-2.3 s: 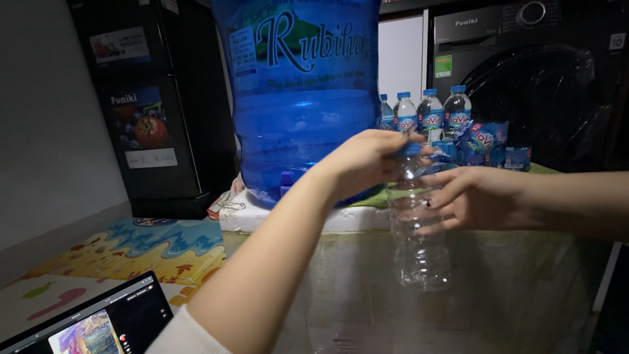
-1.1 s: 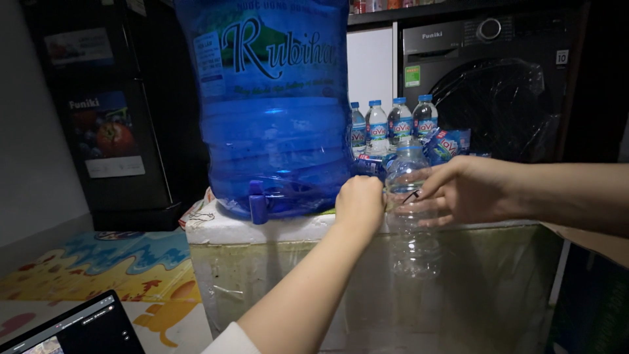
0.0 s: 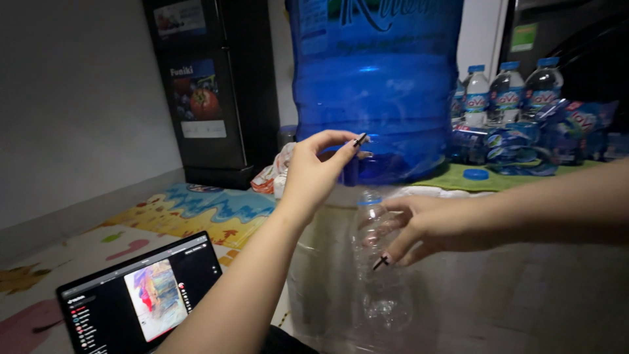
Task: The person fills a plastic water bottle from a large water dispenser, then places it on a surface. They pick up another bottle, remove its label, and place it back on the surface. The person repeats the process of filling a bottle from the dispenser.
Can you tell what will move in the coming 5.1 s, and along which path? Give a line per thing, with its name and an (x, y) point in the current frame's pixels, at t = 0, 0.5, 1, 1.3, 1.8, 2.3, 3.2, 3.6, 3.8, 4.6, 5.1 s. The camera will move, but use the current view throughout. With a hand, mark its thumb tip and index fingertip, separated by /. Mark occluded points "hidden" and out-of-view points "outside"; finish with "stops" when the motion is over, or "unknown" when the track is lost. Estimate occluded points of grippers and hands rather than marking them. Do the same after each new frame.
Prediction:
clear plastic bottle: (380, 264) (356, 244) stops
right hand: (381, 268)/(359, 229) (348, 247)/(347, 201) (349, 242)/(344, 211) stops

